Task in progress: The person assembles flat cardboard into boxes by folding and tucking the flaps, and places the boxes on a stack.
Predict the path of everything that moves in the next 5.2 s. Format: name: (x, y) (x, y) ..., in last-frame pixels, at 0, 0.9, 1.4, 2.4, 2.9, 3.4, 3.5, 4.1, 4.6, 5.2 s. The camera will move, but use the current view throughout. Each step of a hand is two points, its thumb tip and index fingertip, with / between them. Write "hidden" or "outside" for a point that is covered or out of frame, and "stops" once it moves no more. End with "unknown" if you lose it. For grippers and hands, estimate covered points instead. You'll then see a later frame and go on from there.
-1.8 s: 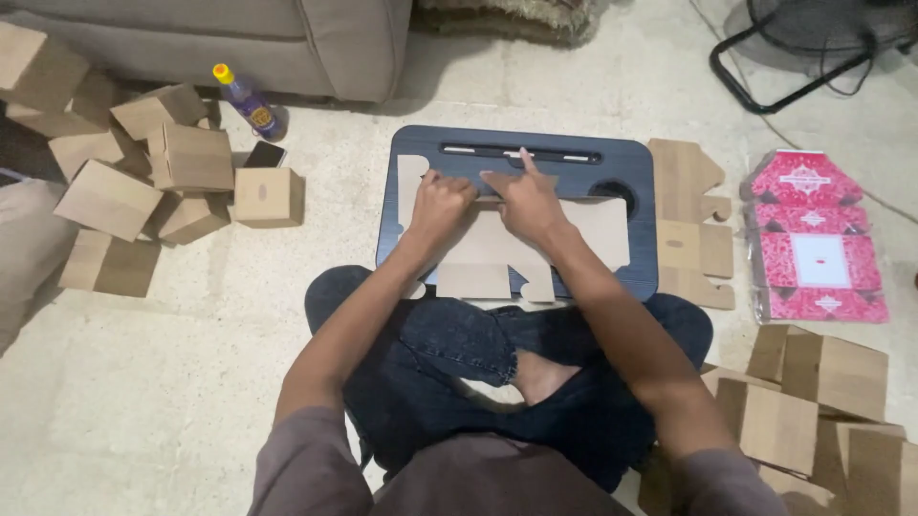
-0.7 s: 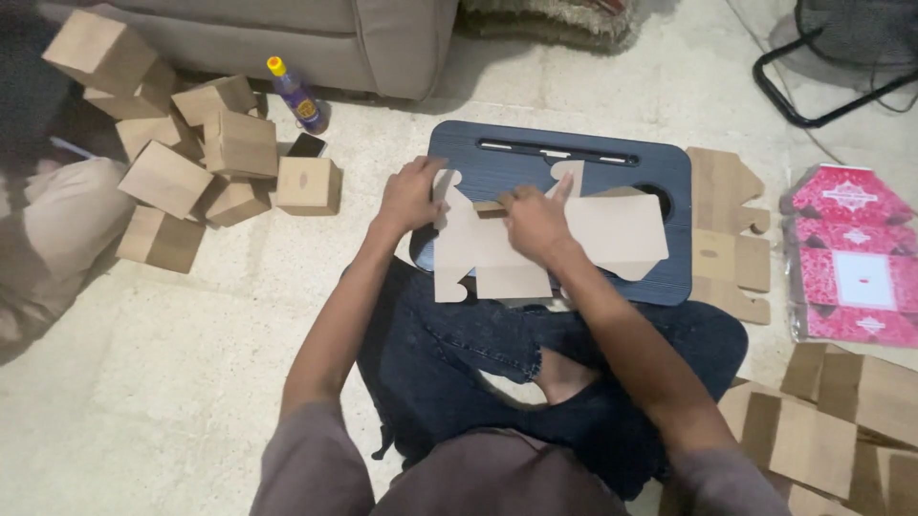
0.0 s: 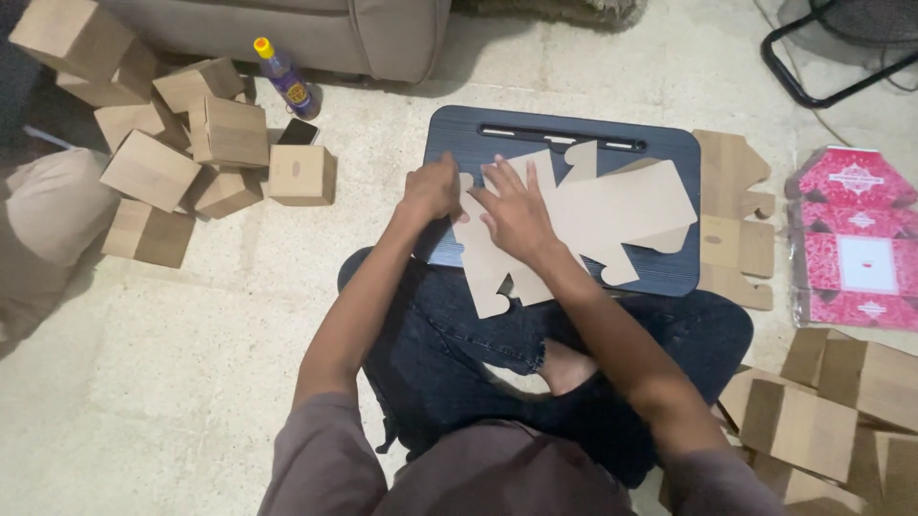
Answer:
brown wood-grain cardboard box blank: (567, 219) (561, 206) (564, 206) (551, 222) (560, 188) (556, 204) (555, 207) (559, 213) (557, 215) (566, 200)
left hand: (453, 218)/(448, 175) (448, 219)/(455, 222) (437, 230)/(453, 205) (457, 272)/(461, 270) (504, 141)/(502, 139) (520, 174)/(518, 170) (522, 173)/(521, 172) (529, 184)/(534, 186) (542, 188)/(555, 184) (506, 172)/(517, 174)
right hand: (482, 216)/(472, 192) (487, 211)/(469, 207) (513, 212)/(483, 189) (555, 263)/(554, 264) (581, 168)/(569, 172) (582, 191)/(569, 204) (580, 193)/(569, 208) (581, 195)/(586, 216) (575, 193)/(577, 211) (646, 174)/(653, 145)

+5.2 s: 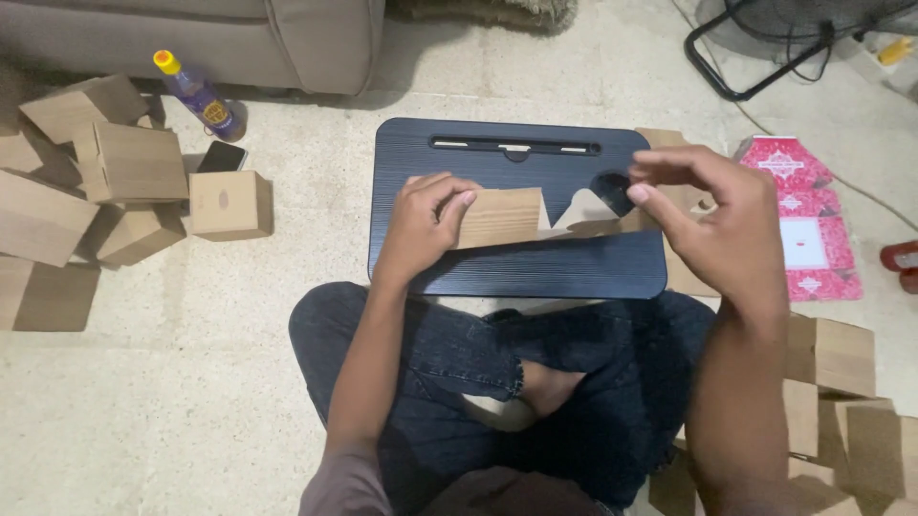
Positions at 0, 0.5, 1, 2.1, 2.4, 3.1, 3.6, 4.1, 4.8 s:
brown wood-grain cardboard box blank: (538, 219) (553, 221) (609, 260) (510, 283) (489, 220) (494, 237) (506, 241) (506, 238) (511, 243)
left hand: (471, 194)/(482, 195) (562, 277)/(577, 249) (497, 337)/(464, 192) (486, 238)/(467, 254) (501, 244)/(474, 242) (511, 228)/(500, 229) (515, 240)/(537, 230) (523, 236)/(546, 226) (522, 233)/(543, 210)
right hand: (630, 190)/(634, 159) (521, 295)/(577, 254) (609, 295)/(642, 242) (554, 250)/(550, 256) (597, 226)/(594, 220) (596, 213)/(592, 225) (576, 213)/(581, 225) (560, 217)/(567, 216) (575, 224)/(573, 250)

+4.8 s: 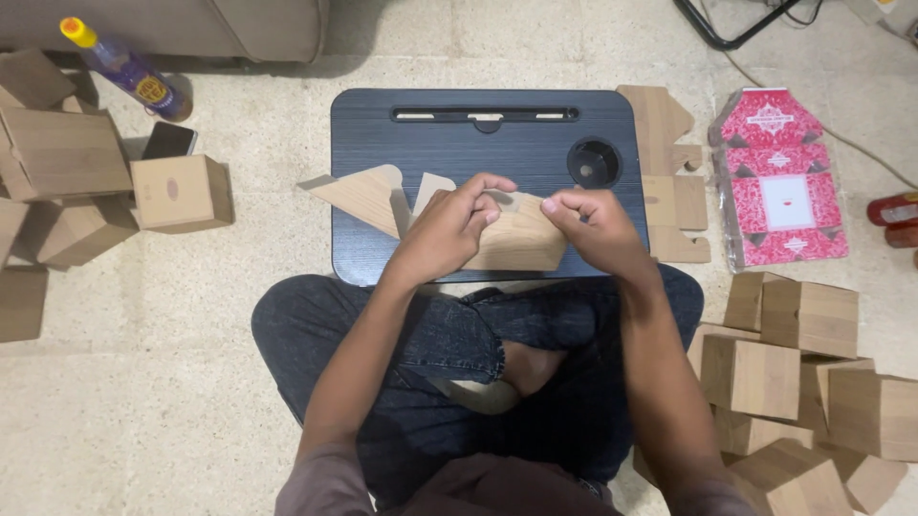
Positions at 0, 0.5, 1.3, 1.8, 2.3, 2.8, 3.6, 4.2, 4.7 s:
brown wood-grain cardboard box blank: (480, 226) (485, 234) (488, 236) (490, 244) (490, 244) (487, 241) (463, 231) (478, 247) (484, 250)
left hand: (489, 218)/(511, 190) (501, 233)/(523, 209) (503, 230)/(528, 204) (499, 236)/(513, 185) (506, 248)/(512, 239) (495, 228)/(501, 194) (434, 239)/(424, 223) (491, 222)/(478, 226) (496, 218)/(485, 225)
right hand: (548, 203)/(548, 230) (539, 214)/(540, 234) (541, 206)/(545, 233) (532, 231)/(538, 251) (546, 212)/(564, 245) (539, 214)/(551, 242) (531, 212)/(536, 232) (512, 229)/(523, 256) (510, 230)/(524, 257)

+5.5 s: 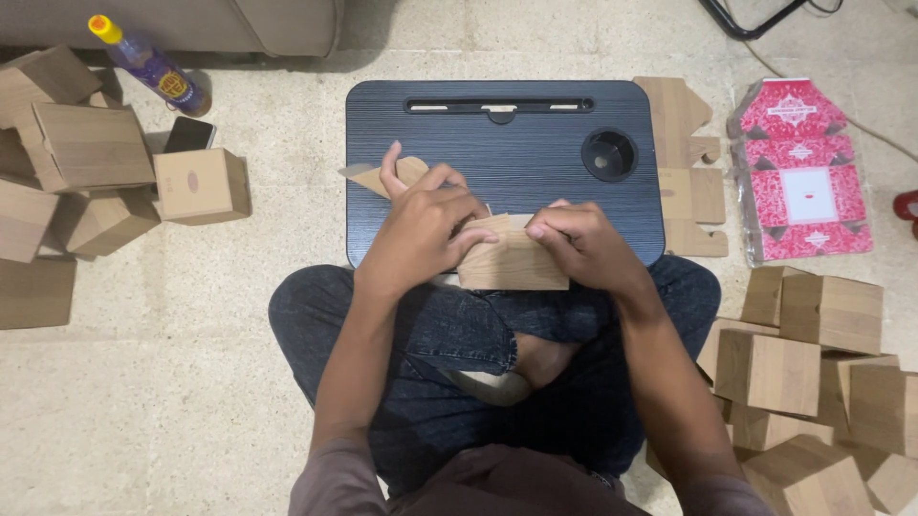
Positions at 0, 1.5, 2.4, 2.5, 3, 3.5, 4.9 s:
brown wood-grain cardboard box blank: (499, 247) (511, 257) (530, 223) (527, 222) (502, 199) (495, 228) (498, 216)
left hand: (498, 235)/(486, 221) (521, 249)/(537, 214) (400, 180)/(473, 152) (396, 177)/(482, 152) (490, 206)/(473, 179) (478, 209)/(472, 219) (478, 185)/(468, 207)
right hand: (530, 223)/(536, 251) (525, 248)/(535, 264) (513, 319)/(648, 163) (511, 310)/(595, 166) (484, 231)/(512, 180) (517, 200)/(529, 206) (489, 220)/(489, 201)

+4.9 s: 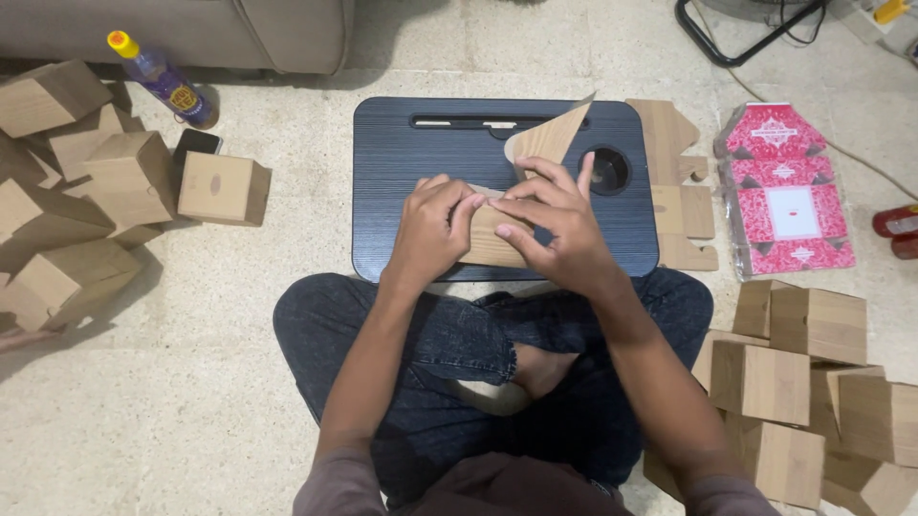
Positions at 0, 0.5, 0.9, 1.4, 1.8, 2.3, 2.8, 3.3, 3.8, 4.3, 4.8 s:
brown wood-grain cardboard box blank: (502, 224) (514, 169) (523, 189) (523, 192) (517, 208) (511, 212) stops
left hand: (483, 195)/(473, 215) (541, 222)/(540, 224) (456, 168)/(425, 119) (477, 192)/(478, 144) (489, 221)/(481, 156) (486, 226)/(478, 158) (487, 227)/(481, 157) (487, 230)/(481, 157) (481, 231)/(481, 166) (490, 216)/(485, 157) (488, 220)/(480, 162)
right hand: (494, 227)/(493, 210) (559, 163)/(618, 117) (566, 155)/(586, 132) (596, 187)/(593, 150) (579, 199)/(559, 156) (576, 211)/(554, 167) (566, 219)/(558, 173) (557, 221)/(552, 179) (547, 239)/(552, 189) stops

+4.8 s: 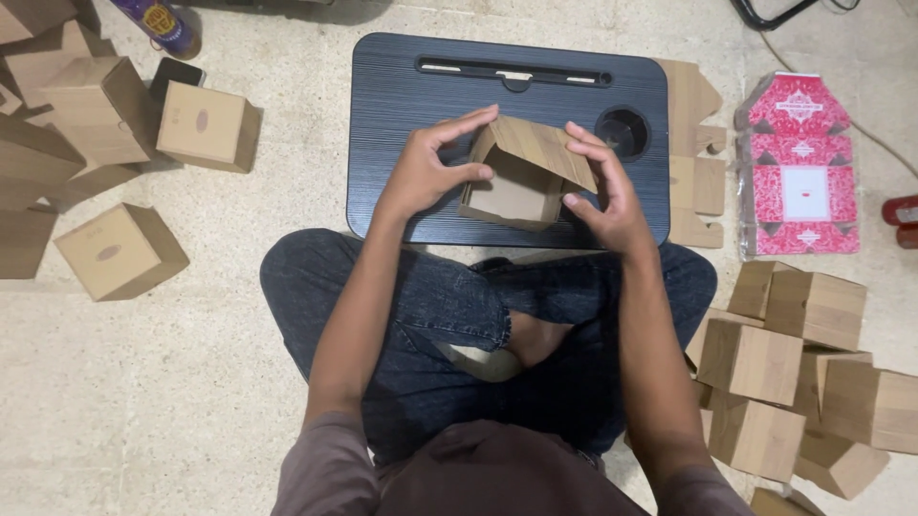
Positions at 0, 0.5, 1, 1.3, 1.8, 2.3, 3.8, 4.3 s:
brown wood-grain cardboard box blank: (522, 172) (524, 173) (523, 173) (524, 175) (523, 176) (509, 177) (523, 238) (512, 245)
left hand: (500, 180)/(495, 113) (495, 193)/(494, 126) (492, 195)/(498, 132) (473, 189)/(494, 134) (475, 198)/(486, 145) (484, 193)/(486, 120) (498, 140)/(509, 131) (478, 152)/(496, 165)
right hand: (561, 198)/(569, 147) (559, 197)/(567, 150) (562, 198)/(569, 149) (564, 198)/(572, 148) (551, 232)/(569, 140) (497, 174)/(492, 177) (562, 142)/(560, 124) (557, 173)/(552, 161)

